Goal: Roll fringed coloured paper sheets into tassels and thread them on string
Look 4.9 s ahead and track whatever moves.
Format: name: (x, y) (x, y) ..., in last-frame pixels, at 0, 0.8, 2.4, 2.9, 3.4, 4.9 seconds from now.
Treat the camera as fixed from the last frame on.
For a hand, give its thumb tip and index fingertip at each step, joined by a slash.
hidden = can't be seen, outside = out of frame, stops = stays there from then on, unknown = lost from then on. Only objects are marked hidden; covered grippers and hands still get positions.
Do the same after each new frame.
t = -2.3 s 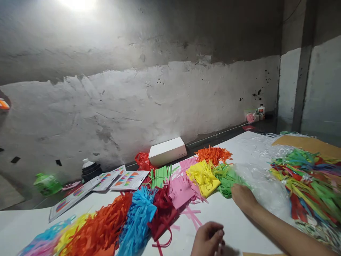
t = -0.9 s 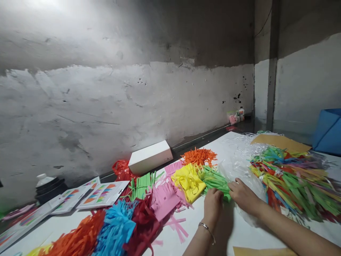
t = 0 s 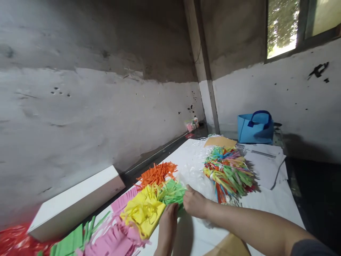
light green fringed paper sheet: (173, 192) (206, 167) hidden hidden hidden hidden
left hand: (178, 205)/(180, 206) (177, 212)/(177, 213) unknown
right hand: (184, 206)/(186, 203) (218, 158)/(215, 160) unknown

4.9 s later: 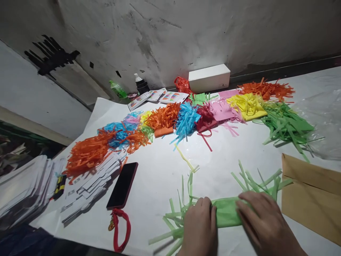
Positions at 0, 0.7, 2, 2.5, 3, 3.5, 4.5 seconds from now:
light green fringed paper sheet: (226, 212) (229, 220) (228, 229) (231, 226) (228, 228) (234, 229) (235, 224)
left hand: (208, 206)/(212, 213) (221, 229)/(223, 232) (219, 229)/(222, 230) (211, 221)/(215, 226) (219, 226)/(223, 229) (217, 225)/(221, 234) (227, 223)/(233, 229)
right hand: (243, 210)/(233, 204) (255, 229)/(239, 228) (254, 245)/(238, 229) (251, 220)/(247, 225) (239, 225)/(232, 229) (254, 230)/(251, 231) (247, 225)/(238, 229)

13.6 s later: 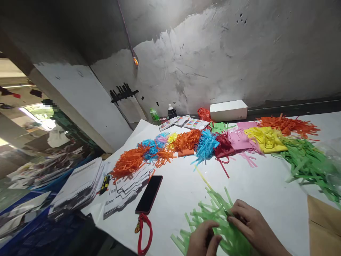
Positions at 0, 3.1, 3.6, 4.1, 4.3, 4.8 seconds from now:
light green fringed paper sheet: (221, 226) (206, 163) stops
left hand: (223, 238)/(222, 227) (257, 152)/(255, 150) (256, 149)/(256, 151) (259, 141)/(258, 142) (257, 140)/(256, 141) (253, 135)/(248, 136)
right hand: (228, 215)/(229, 225) (262, 148)/(263, 146) (255, 145)/(258, 145) (285, 133)/(288, 131) (268, 143)/(270, 145) (270, 136)/(272, 130)

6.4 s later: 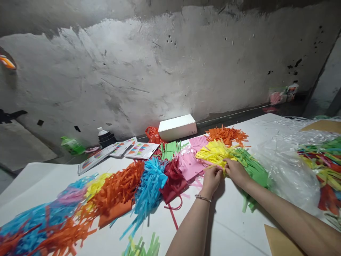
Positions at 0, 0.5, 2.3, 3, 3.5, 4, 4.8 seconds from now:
left hand: (224, 168)/(223, 171) (223, 167)/(221, 169) (219, 167)/(222, 167) (220, 167)/(221, 168) (218, 163)/(217, 162) (219, 164)/(217, 163) (222, 166)/(220, 166)

